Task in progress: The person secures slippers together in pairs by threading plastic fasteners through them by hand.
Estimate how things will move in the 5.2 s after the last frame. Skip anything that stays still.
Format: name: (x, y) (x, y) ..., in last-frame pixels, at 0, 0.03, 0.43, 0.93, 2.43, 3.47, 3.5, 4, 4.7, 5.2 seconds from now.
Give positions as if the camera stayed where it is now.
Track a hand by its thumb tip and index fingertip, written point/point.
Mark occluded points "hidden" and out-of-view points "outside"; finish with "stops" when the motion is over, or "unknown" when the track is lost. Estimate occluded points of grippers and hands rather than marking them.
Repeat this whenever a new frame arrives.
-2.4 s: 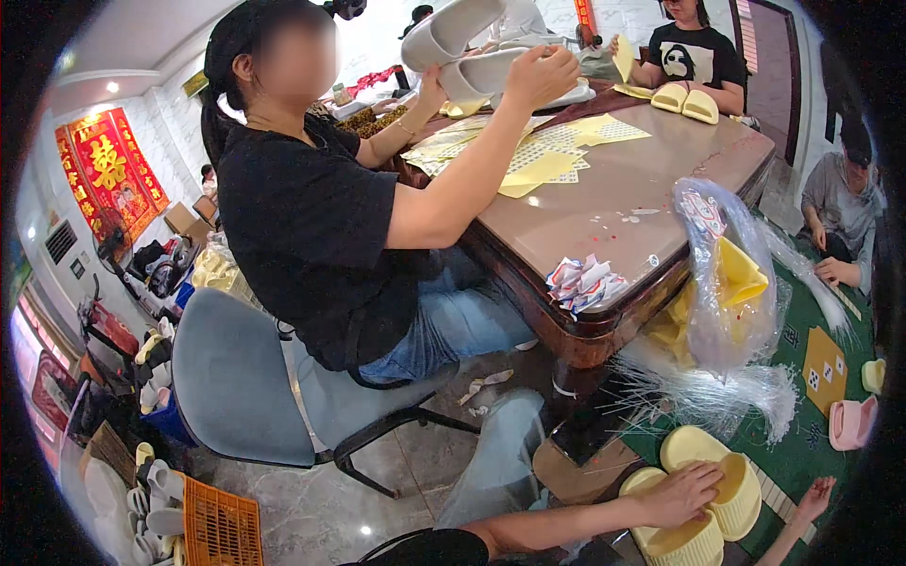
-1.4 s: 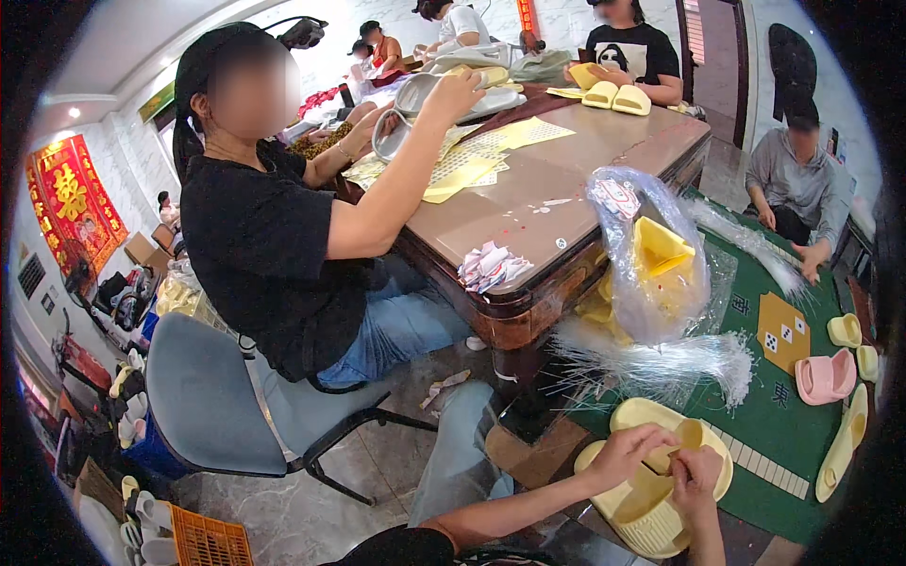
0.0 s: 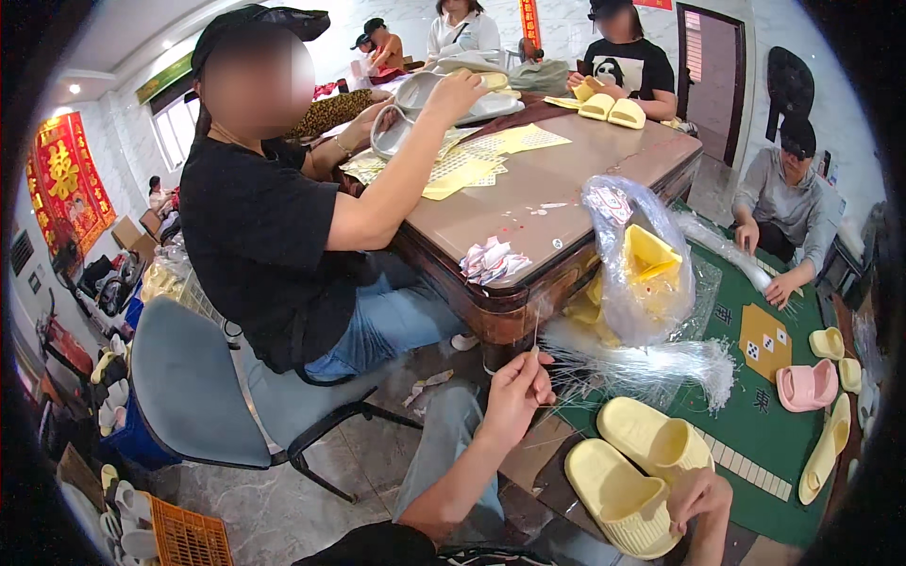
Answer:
thin clear plastic fastener: (535, 344) (536, 344) (540, 350) (760, 406) (740, 415) hidden hidden hidden hidden hidden
left hand: (532, 355)/(549, 360) (531, 354)/(548, 359) (537, 362)/(553, 365) (609, 419)/(617, 413) (623, 461)/(641, 445) stops
right hand: (682, 510)/(676, 510) (685, 517)/(676, 518) (688, 523)/(677, 529) (761, 412)/(750, 418) (746, 416)/(738, 426) stops

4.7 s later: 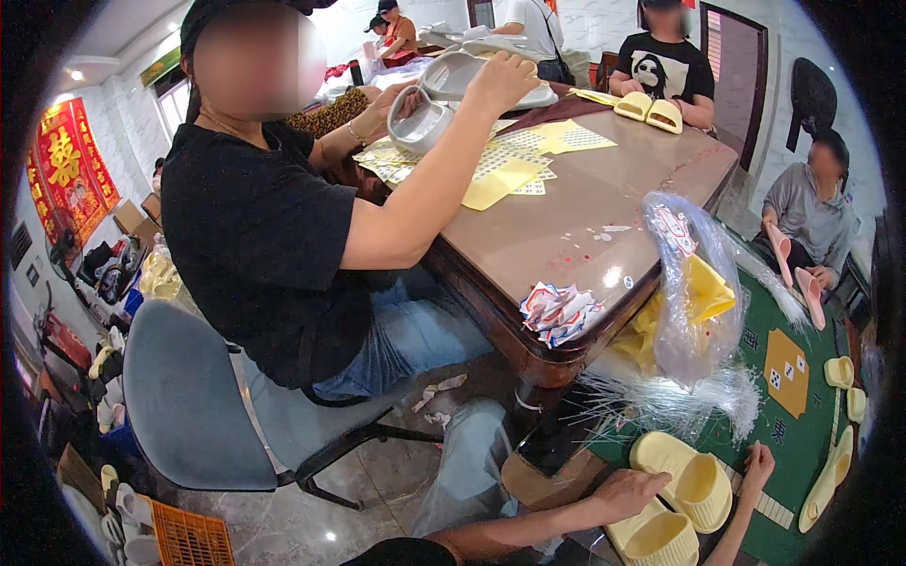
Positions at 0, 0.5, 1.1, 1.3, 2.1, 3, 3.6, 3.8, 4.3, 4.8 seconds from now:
left hand: (652, 489)/(668, 474) (648, 489)/(665, 474) (651, 489)/(666, 474) (652, 489)/(665, 473) (652, 489)/(665, 475) (653, 485)/(664, 474) (625, 476)/(633, 469) (625, 472)/(628, 466) (684, 482)/(690, 477) (699, 475)/(705, 470)
right hand: (759, 442)/(751, 454) (758, 442)/(750, 453) (757, 442)/(750, 453) (758, 441)/(750, 453) (757, 443)/(750, 453) (755, 443)/(748, 452) (756, 440)/(746, 450) (761, 440)/(751, 446) (732, 467)/(724, 488) (731, 481)/(739, 475)

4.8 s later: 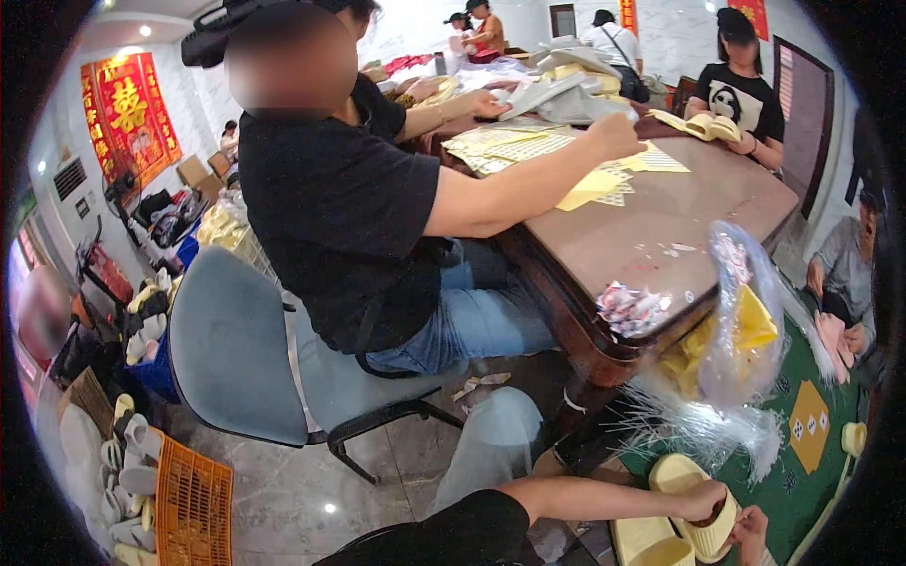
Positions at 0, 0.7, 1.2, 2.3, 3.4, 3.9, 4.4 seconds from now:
right hand: (735, 522)/(744, 517) (728, 527)/(727, 529) (745, 530)/(744, 530) unknown

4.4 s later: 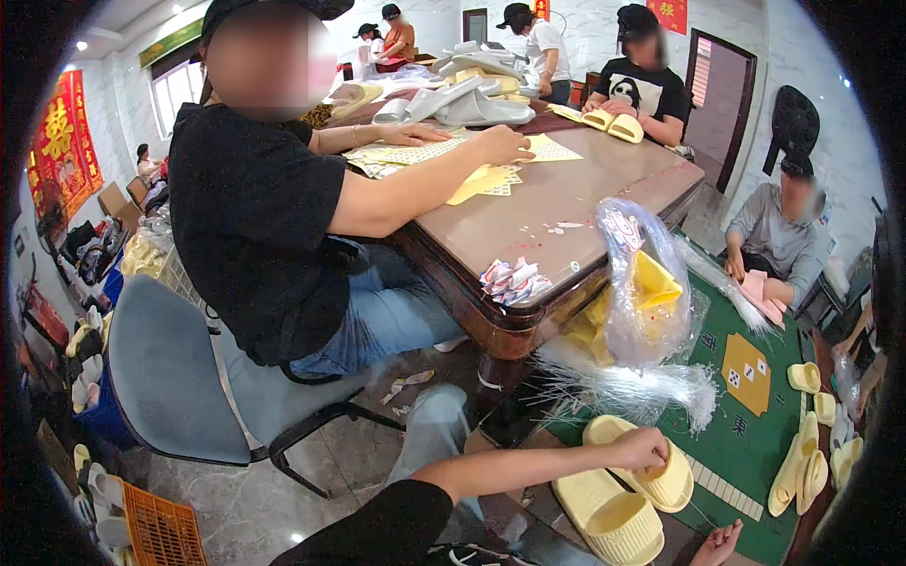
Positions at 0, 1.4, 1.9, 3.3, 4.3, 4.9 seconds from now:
thin clear plastic fastener: (704, 515) (688, 536) hidden hidden (687, 513) hidden
left hand: (657, 463)/(659, 460) (628, 481)/(635, 483) (615, 515)/(623, 513) (633, 502)/(626, 504) (677, 505)/(682, 502) (691, 522)/(686, 520)
right hand: (739, 524)/(735, 518) (720, 524)/(710, 534) (649, 539)/(649, 539) (636, 530)/(628, 538) (698, 524)/(692, 522) (706, 530)/(706, 518)

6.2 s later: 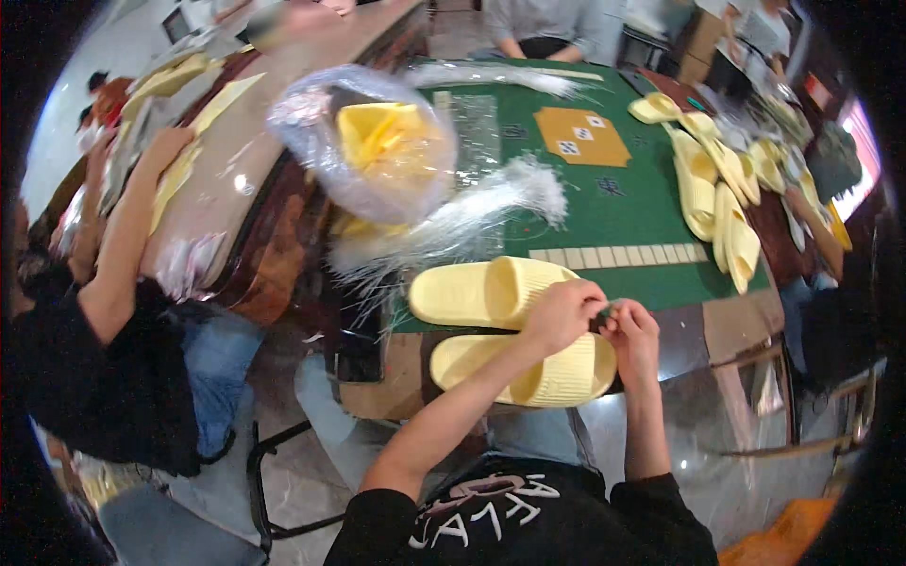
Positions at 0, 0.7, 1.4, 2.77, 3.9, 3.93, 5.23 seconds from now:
yellow slipper: (488, 293) (488, 293) (488, 293) (488, 293) (488, 293) (488, 293) (531, 315)
yellow slipper: (527, 369) (527, 369) (527, 369) (527, 369) (527, 369) (527, 369) (537, 390)
left hand: (603, 305)/(601, 300) (603, 320)/(599, 317) (609, 317)/(604, 318) (607, 324)/(603, 315) (607, 316)/(601, 312) (607, 315)/(601, 311) (565, 356)/(569, 330)
right hand: (625, 305)/(617, 308) (626, 312)/(616, 317) (630, 310)/(621, 317) (627, 310)/(624, 317) (631, 309)/(627, 315) (633, 308)/(628, 315) (609, 356)/(613, 346)

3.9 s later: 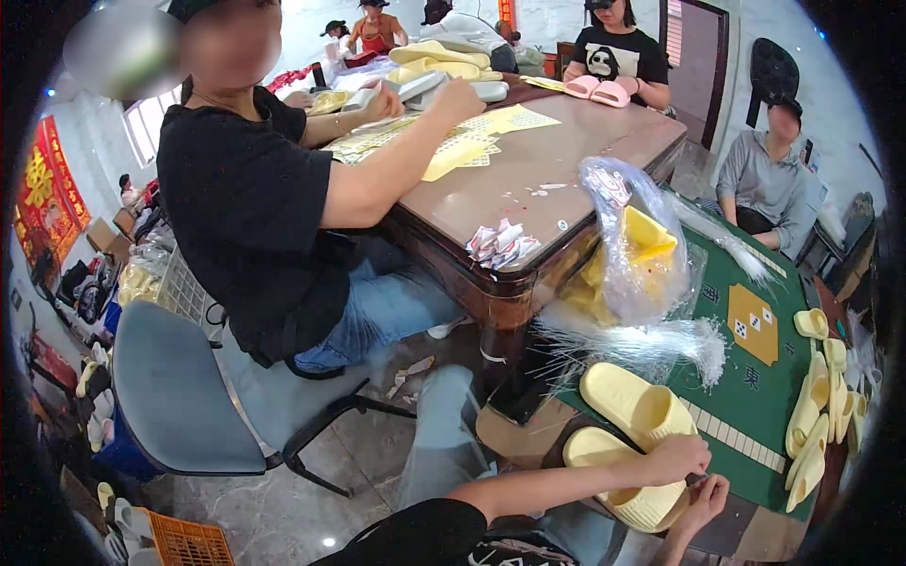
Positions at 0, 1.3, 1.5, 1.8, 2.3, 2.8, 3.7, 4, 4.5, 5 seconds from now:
yellow slipper: (638, 409) (663, 435) (703, 429) (793, 375) (635, 112) (642, 159) hidden hidden hidden hidden
yellow slipper: (626, 480) (624, 495) (662, 482) (772, 441) (604, 141) (605, 166) hidden hidden hidden hidden
left hand: (697, 470)/(695, 465) (656, 483)/(672, 464) (649, 485)/(674, 465) (619, 485)/(641, 469) (611, 488)/(632, 475) (616, 494)/(634, 480) stops
right hand: (713, 476)/(707, 480) (678, 503)/(686, 495) (709, 499)/(717, 493) (773, 458)/(782, 449) (676, 165)/(679, 146) (637, 324)/(646, 307) outside (562, 559)/outside (652, 548)/(644, 564) outside

